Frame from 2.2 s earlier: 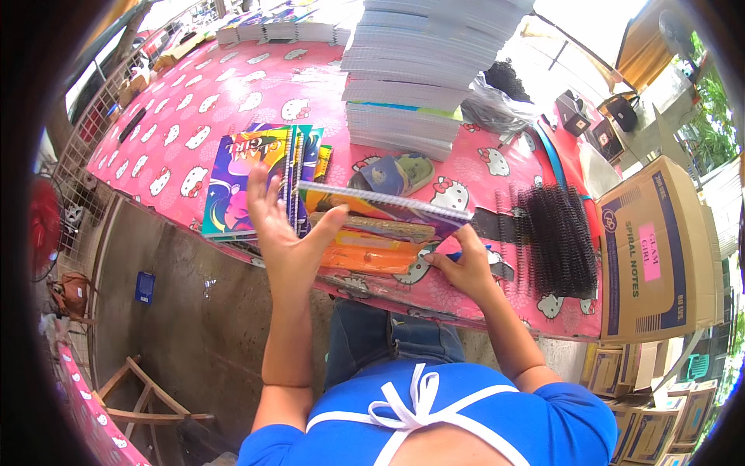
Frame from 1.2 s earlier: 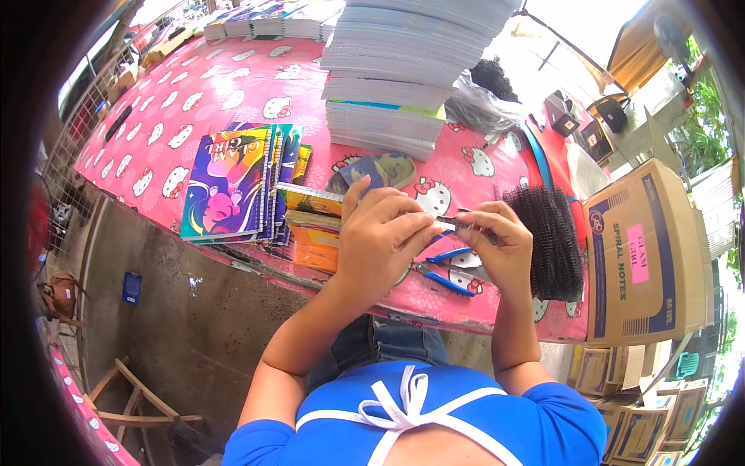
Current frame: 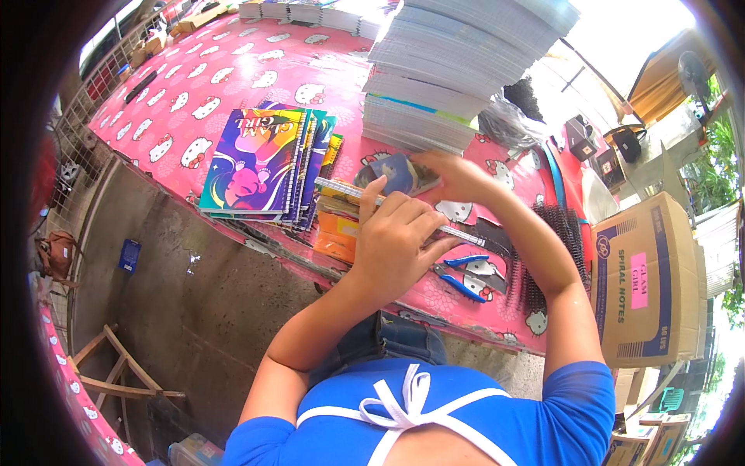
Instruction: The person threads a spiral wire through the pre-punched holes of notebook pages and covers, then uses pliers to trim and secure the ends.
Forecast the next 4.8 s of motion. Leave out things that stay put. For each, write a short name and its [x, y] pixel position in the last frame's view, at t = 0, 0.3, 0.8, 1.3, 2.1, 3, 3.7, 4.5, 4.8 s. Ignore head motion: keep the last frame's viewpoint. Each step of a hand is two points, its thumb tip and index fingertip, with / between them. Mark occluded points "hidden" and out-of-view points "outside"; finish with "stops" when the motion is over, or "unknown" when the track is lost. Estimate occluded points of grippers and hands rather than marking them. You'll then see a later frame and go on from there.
black spiral coil: [487, 241] [476, 235] [478, 229] [471, 224] [481, 224] [472, 227] [474, 229] [465, 222] [438, 206]
blue and green slipper: [398, 175] [486, 162] [528, 193] [455, 202] [455, 202] [455, 202] [453, 194] [489, 182] [423, 160]
left hand: [451, 243]/[442, 221] [448, 236]/[435, 214] [442, 225]/[430, 211] [439, 223]/[430, 203] [434, 224]/[429, 206] [429, 224]/[428, 216] [419, 224]/[396, 194] [405, 215]/[376, 188] [386, 207]/[354, 174]
right hand: [433, 186]/[420, 160] [473, 187]/[478, 158] [494, 211]/[501, 182] [469, 213]/[465, 209] [454, 225]/[465, 216] [445, 228]/[458, 217] [474, 222]/[469, 193] [456, 201]/[449, 171] [430, 189]/[423, 161]

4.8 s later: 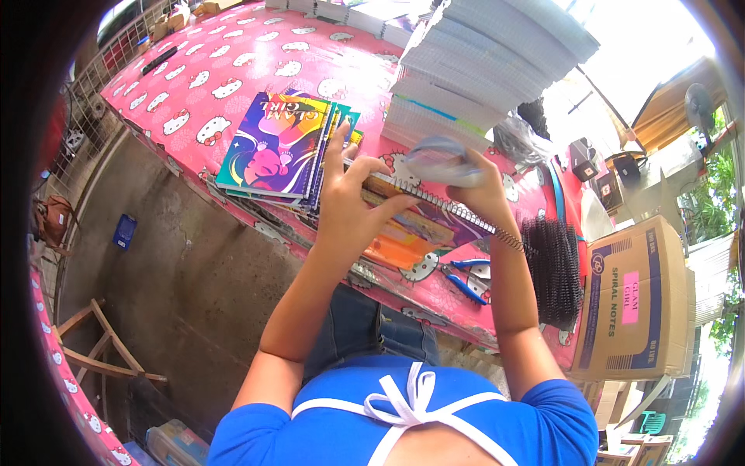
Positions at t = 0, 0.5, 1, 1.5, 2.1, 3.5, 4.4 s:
Glam Girl notebook: [417, 212] [412, 204] [423, 204] [394, 180] [389, 186] [303, 129] [303, 129]
black spiral coil: [452, 209] [436, 200] [436, 193] [448, 204] [442, 208] [262, 117] [262, 117]
blue and green slipper: [445, 163] [442, 147] [425, 175] stops
blue-handled pliers: [464, 277] [464, 277] [464, 277] [454, 278] [442, 278] [469, 274] [501, 274]
left hand: [408, 201]/[383, 166] [347, 165]/[350, 150] [388, 171]/[379, 148] [416, 255]/[422, 240] [418, 251]/[422, 240] outside outside
right hand: [448, 191]/[445, 164] [431, 183]/[424, 153] [461, 273]/[472, 237] [449, 292]/[462, 261] [436, 294]/[443, 267] [457, 284]/[475, 266] [541, 4]/outside

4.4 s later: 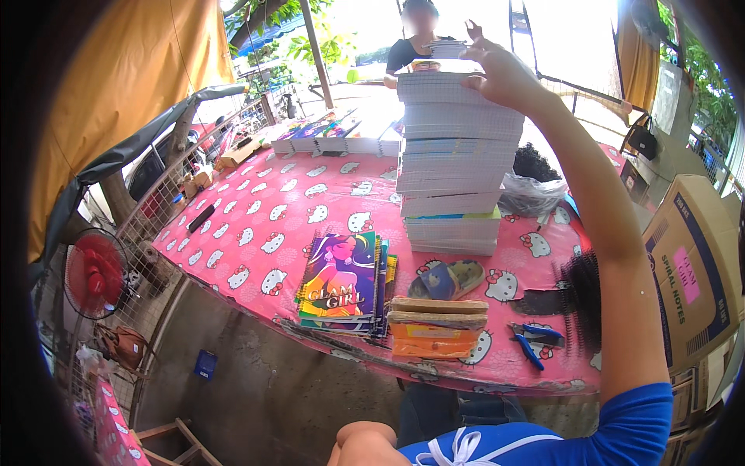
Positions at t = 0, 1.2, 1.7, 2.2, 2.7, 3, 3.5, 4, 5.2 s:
Glam Girl notebook: [454, 75] [449, 306] [448, 308] [448, 308] [446, 305] [444, 308] [447, 307] [448, 312] [462, 309]
black spiral coil: hidden hidden [564, 312] [569, 308] [536, 301] [533, 304] [522, 304] [524, 310] [501, 297]
blue and green slipper: [447, 280] [447, 280] [447, 280] [447, 280] [447, 280] [447, 280] [447, 280] [447, 280] [522, 246]
left hand: outside [405, 289]/[374, 259] [380, 309]/[375, 298] [383, 311]/[395, 331] [497, 311]/[491, 295] [496, 309]/[489, 300] [492, 312]/[483, 301] [492, 318]/[484, 305] [458, 309]/[436, 293]
right hand: [466, 77]/[463, 66] [490, 336]/[497, 311] [553, 273]/[561, 268] [555, 275]/[556, 264] [528, 305]/[531, 290] [525, 313]/[518, 297] [514, 304]/[515, 294] [486, 283]/[476, 268] [492, 282]/[489, 263]

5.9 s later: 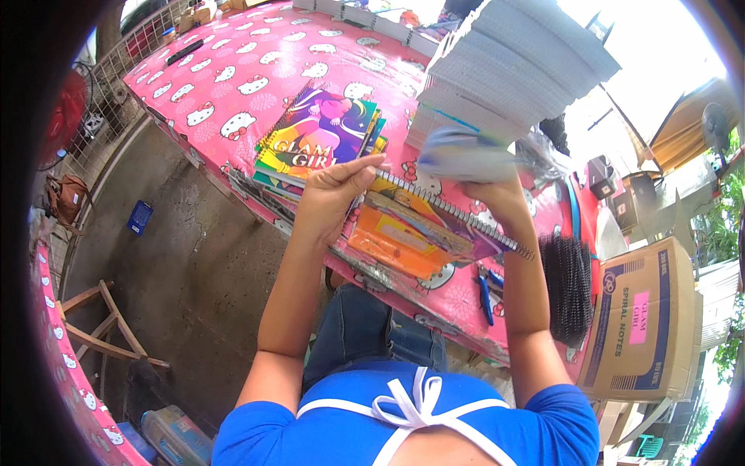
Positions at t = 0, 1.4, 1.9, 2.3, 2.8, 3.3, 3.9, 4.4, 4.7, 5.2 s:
Glam Girl notebook: [440, 218] [439, 221] [412, 205] [409, 199] [334, 79] [318, 144] stops
Glam Girl notebook: hidden hidden hidden hidden hidden hidden [560, 45] [519, 207] [460, 219] [468, 224]
black spiral coil: [456, 211] [455, 210] [463, 227] [460, 222] [411, 30] [365, 163] [366, 155] stops
blue and green slipper: [468, 157] [440, 184] stops
blue-handled pliers: [487, 291] [486, 284] [495, 297] [456, 291] [487, 291] [496, 294] stops
left hand: [373, 172]/[381, 156] [393, 181]/[388, 161] [443, 265]/[439, 257] [435, 264]/[437, 257] [246, 13]/[186, 9] [362, 145]/[350, 110] [400, 44]/[411, 57] [452, 179]/[455, 137] [393, 185]/[358, 135] [477, 231]/[472, 165]
right hand: [458, 189]/[454, 158] [470, 297]/[498, 272] [478, 310]/[494, 282] [452, 309]/[446, 289] [473, 304]/[490, 283] [578, 96]/[591, 77] [547, 106]/[535, 80] [483, 249]/[493, 240] [452, 268]/[486, 237] [539, 247]/[545, 249]

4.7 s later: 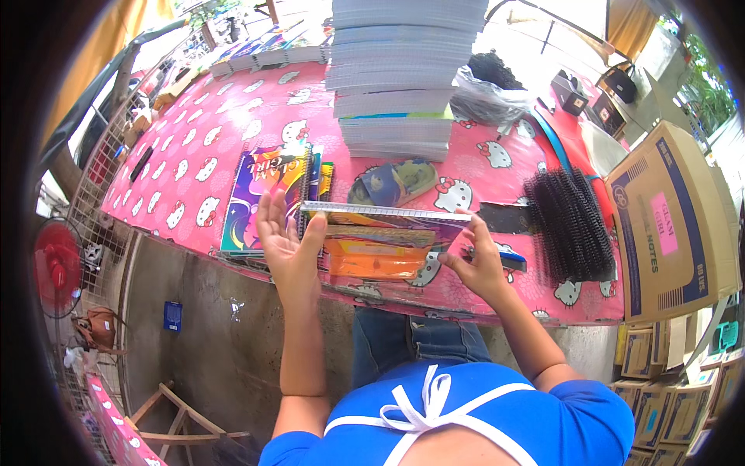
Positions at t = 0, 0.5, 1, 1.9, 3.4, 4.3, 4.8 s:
black spiral coil: hidden [530, 205] [498, 223] [486, 224] [477, 228] [474, 216] [455, 212]
blue and green slipper: [393, 183] [393, 183] [393, 183] [393, 183] [388, 173] [473, 160] [382, 200]
left hand: [329, 215]/[285, 186] [414, 224]/[367, 171] [447, 229]/[439, 211] [437, 231]/[424, 216] [437, 234]/[416, 208] [397, 226]/[371, 208] [389, 216]/[354, 198]
right hand: [437, 257]/[459, 212] [528, 191]/[535, 190] [482, 225]/[480, 208] [465, 225]/[469, 212] [429, 188]/[426, 172] [450, 184]/[440, 166] [460, 169]/[455, 148]

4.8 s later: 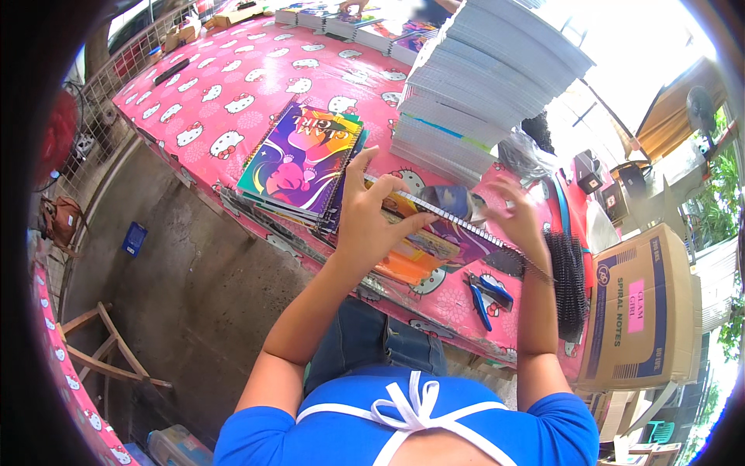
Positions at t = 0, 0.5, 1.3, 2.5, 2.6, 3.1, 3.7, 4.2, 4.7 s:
Glam Girl notebook: [433, 227] [427, 223] [425, 223] [430, 231] [431, 234] [424, 228] [426, 225] [428, 226] [425, 160]
black spiral coil: [489, 238] [479, 225] [490, 234] [474, 236] [469, 235] [448, 227] [436, 214] [437, 216] [485, 188]
blue and green slipper: [454, 204] [454, 204] [454, 204] [450, 186] [504, 185] [480, 171] [434, 198] stops
left hand: [428, 219]/[404, 189] [430, 219]/[408, 190] [432, 221]/[409, 195] [417, 216]/[402, 186] [411, 214]/[393, 180] [362, 190]/[366, 178] [381, 192]/[378, 173] [387, 194]/[379, 181] [443, 250]/[432, 234]
right hand: [490, 203]/[493, 183] [452, 224]/[462, 210] [451, 222]/[460, 221] [458, 205]/[458, 173] [464, 210]/[466, 186] [444, 200]/[439, 166] [497, 286]/[513, 261] [467, 307]/[490, 280] [476, 302]/[488, 285]

